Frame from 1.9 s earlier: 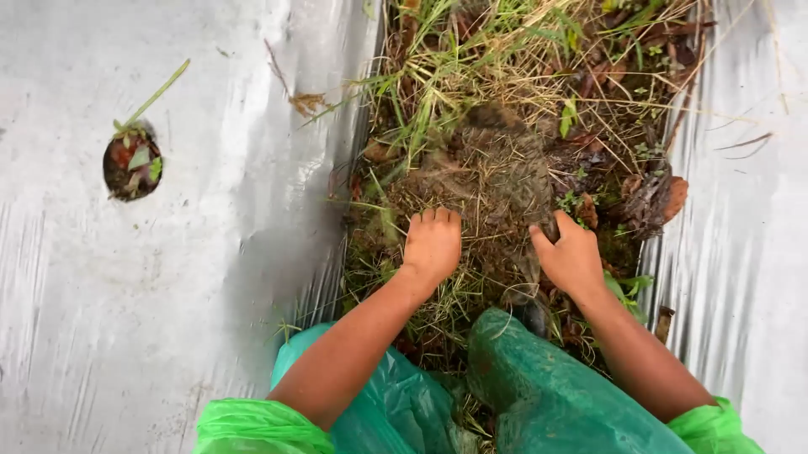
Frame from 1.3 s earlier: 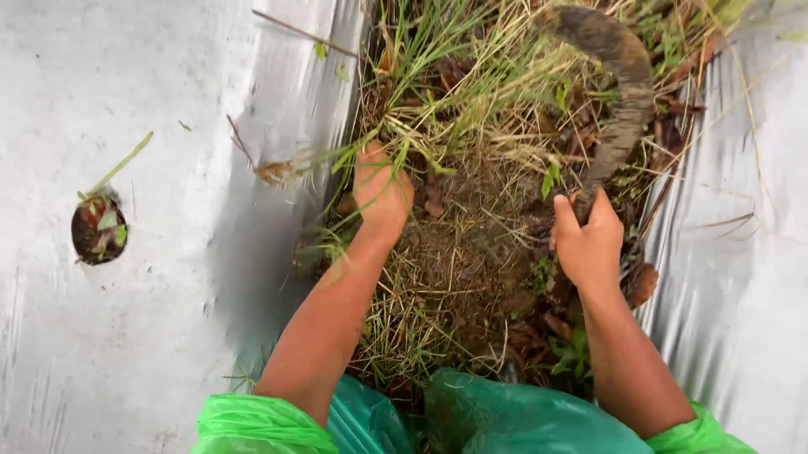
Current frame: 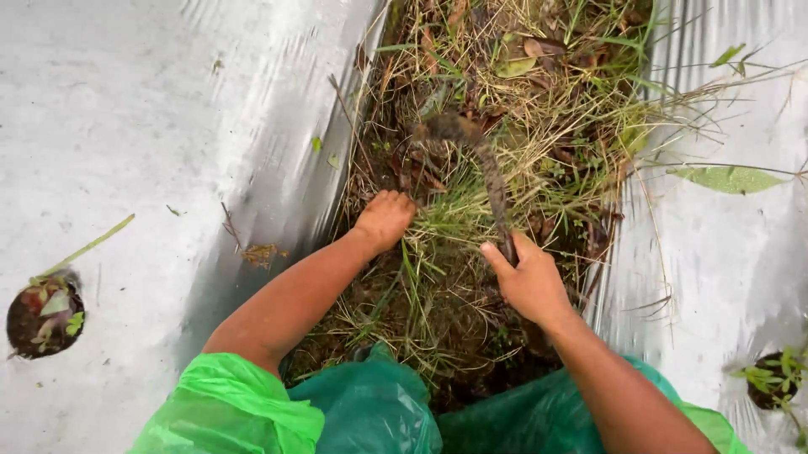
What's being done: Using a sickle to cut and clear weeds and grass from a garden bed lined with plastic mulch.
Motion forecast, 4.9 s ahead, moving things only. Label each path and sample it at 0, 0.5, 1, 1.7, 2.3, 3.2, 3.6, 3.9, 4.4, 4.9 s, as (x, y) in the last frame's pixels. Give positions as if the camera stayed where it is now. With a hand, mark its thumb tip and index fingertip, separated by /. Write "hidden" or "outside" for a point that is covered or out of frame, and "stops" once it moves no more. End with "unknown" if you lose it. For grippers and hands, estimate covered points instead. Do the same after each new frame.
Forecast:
curved sickle with wooden handle: (497, 208) (471, 184) (441, 210) (437, 202) (467, 168) (466, 165) (488, 162) (445, 211) (491, 149) (494, 191)
bunch of long green grass: (448, 217) (431, 267) (419, 270) (419, 273) (421, 276) (420, 275) (426, 276) (422, 281) (425, 276) (423, 274)
left hand: (398, 222)/(407, 213) (391, 248)/(404, 238) (394, 246)/(391, 242) (394, 251)/(392, 248) (394, 250)/(392, 248) (391, 241)/(394, 249) (395, 253)/(392, 251) (389, 249)/(393, 255) (393, 252)/(394, 254) (399, 248)/(399, 254)
right hand: (488, 246)/(501, 267) (495, 230)/(503, 219) (469, 239)/(488, 247) (470, 232)/(476, 235) (480, 210)/(494, 232) (475, 208)/(490, 225) (470, 208)/(479, 232) (470, 238)/(480, 240) (487, 201)/(495, 217) (480, 213)/(488, 227)

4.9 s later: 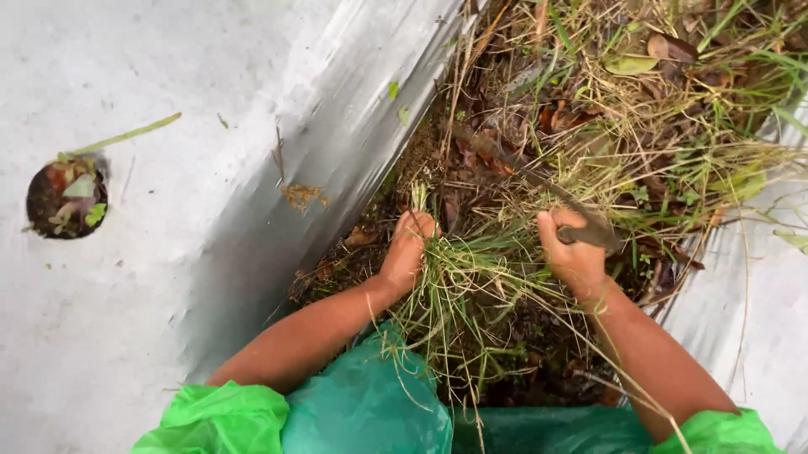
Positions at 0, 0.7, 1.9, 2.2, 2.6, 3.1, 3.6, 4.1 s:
curved sickle with wooden handle: (566, 199) (522, 206) (719, 223) (666, 260) (666, 257) (604, 260) (614, 259) (617, 233)
bunch of long green grass: (465, 267) (460, 273) (559, 315) stops
bunch of dry straw-colored grass: hidden (578, 201) (578, 201) (578, 201) (568, 187) (546, 179) (542, 177) (479, 181)
left hand: (442, 231)/(440, 237) (434, 227)/(436, 234) (486, 225)/(499, 197) (529, 210)/(561, 203) (509, 182)/(513, 181) (499, 148)/(495, 145) (502, 148)/(511, 158) (425, 175)/(438, 175)
right hand: (542, 218)/(546, 236) (535, 221)/(539, 239) (652, 262)/(632, 270) (613, 279)/(602, 289) (616, 281)/(604, 289) (575, 285)/(565, 292) (586, 281)/(573, 289) (581, 264)/(571, 276)

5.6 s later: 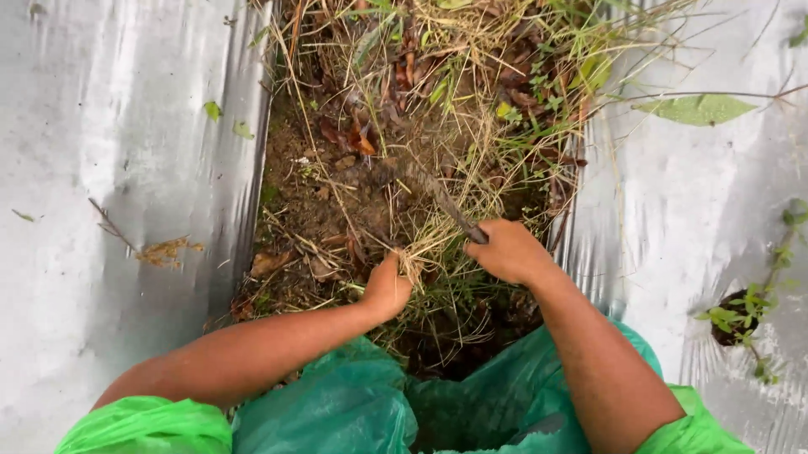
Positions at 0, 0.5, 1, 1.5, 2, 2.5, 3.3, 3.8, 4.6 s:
curved sickle with wooden handle: (444, 202) (594, 136) (712, 157) (712, 150) (675, 165) (561, 210) (594, 178) (748, 76) (680, 46)
bunch of dry straw-colored grass: (436, 240) (459, 277) (460, 201) stops
bunch of long-stemmed weeds: hidden hidden (582, 82) (582, 82) (519, 76) (483, 95) (459, 103) (603, 17) outside
left hand: (408, 284)/(400, 257) (432, 352)/(442, 290) (495, 201)/(490, 204) (584, 148)/(622, 129) (453, 129)/(443, 129) (440, 139)/(424, 146) (399, 153)/(382, 159) (585, 146)/(581, 144) (469, 25)/(456, 28)
right hand: (470, 253)/(481, 262) (544, 187)/(544, 195) (638, 180)/(635, 188) (626, 152)/(627, 155) (616, 191)/(603, 203) (548, 249)/(541, 267) (566, 214)/(557, 225) (707, 117)/(685, 119) (631, 87)/(627, 91)

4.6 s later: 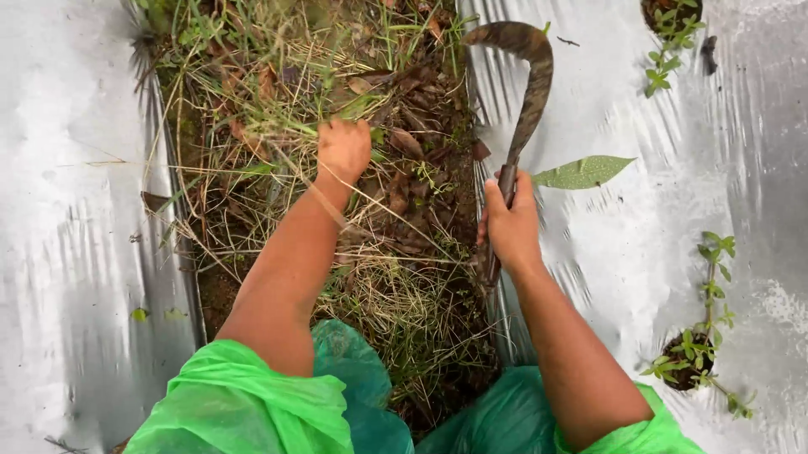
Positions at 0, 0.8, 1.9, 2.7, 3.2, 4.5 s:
curved sickle with wooden handle: (520, 136) (469, 177) (476, 145) (454, 246) (435, 185) (419, 161)
bunch of long-stemmed weeds: (309, 126) (298, 160) (276, 198) (275, 284) (287, 219) (276, 224)
left hand: (358, 135)/(349, 140) (362, 142)/(362, 147) (344, 194)/(337, 201) (372, 283)/(360, 287) (345, 187)/(331, 183) (317, 190)/(307, 193)
right hand: (491, 183)/(493, 180) (465, 220)/(471, 201) (445, 209)/(449, 201) (447, 319)/(466, 301) (426, 239)/(436, 243) (401, 221)/(403, 217)

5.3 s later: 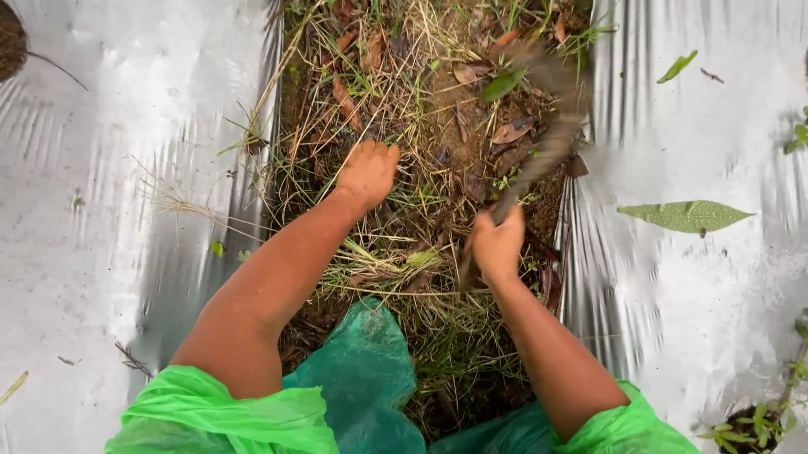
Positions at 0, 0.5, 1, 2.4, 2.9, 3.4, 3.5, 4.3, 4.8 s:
curved sickle with wooden handle: (530, 174) (505, 168) (479, 178) (564, 230) (570, 281) (569, 298) (579, 335) (585, 138) (646, 71)
bunch of long-stemmed weeds: (343, 189) (343, 191) (342, 226) (401, 286) (401, 252) (401, 252) (401, 252) (401, 252) hidden
left hand: (386, 164)/(386, 165) (386, 164)/(386, 166) (378, 192)/(376, 195) (409, 331)/(414, 324) (410, 318)/(409, 318) (418, 304)/(427, 289) (421, 301)/(427, 287) (419, 234)/(418, 213) (471, 133)/(455, 144)
right hand: (482, 218)/(485, 215) (468, 227)/(474, 202) (457, 236)/(457, 230) (568, 313)/(584, 294) (593, 361)/(602, 340) (575, 379)/(586, 358) (616, 428)/(616, 388) (571, 206)/(594, 223) (646, 123)/(653, 143)

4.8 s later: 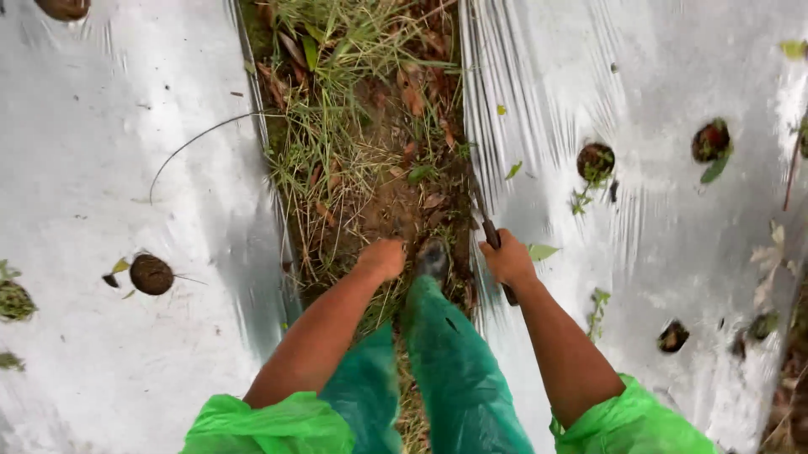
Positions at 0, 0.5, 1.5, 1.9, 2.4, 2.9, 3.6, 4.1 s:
curved sickle with wooden handle: (482, 208) (489, 177) (466, 123) (452, 146) (453, 162) (479, 107) (472, 139) (465, 152)
small brown dead leaf: hidden hidden (424, 83) (411, 128) (408, 141) (423, 85) (403, 130) (411, 151)
left hand: (402, 260)/(397, 258) (433, 195)/(428, 203) (410, 170)/(410, 165) (403, 176)/(400, 176) (401, 177)/(400, 180) (404, 176)/(397, 175) (400, 184)/(396, 181) (404, 187)/(401, 186)
right hand: (481, 244)/(491, 242) (493, 209)/(500, 211) (460, 165)/(469, 162) (459, 184)/(469, 162) (462, 190)/(469, 173) (494, 152)/(498, 134) (495, 168)/(498, 169) (494, 177)/(491, 164)

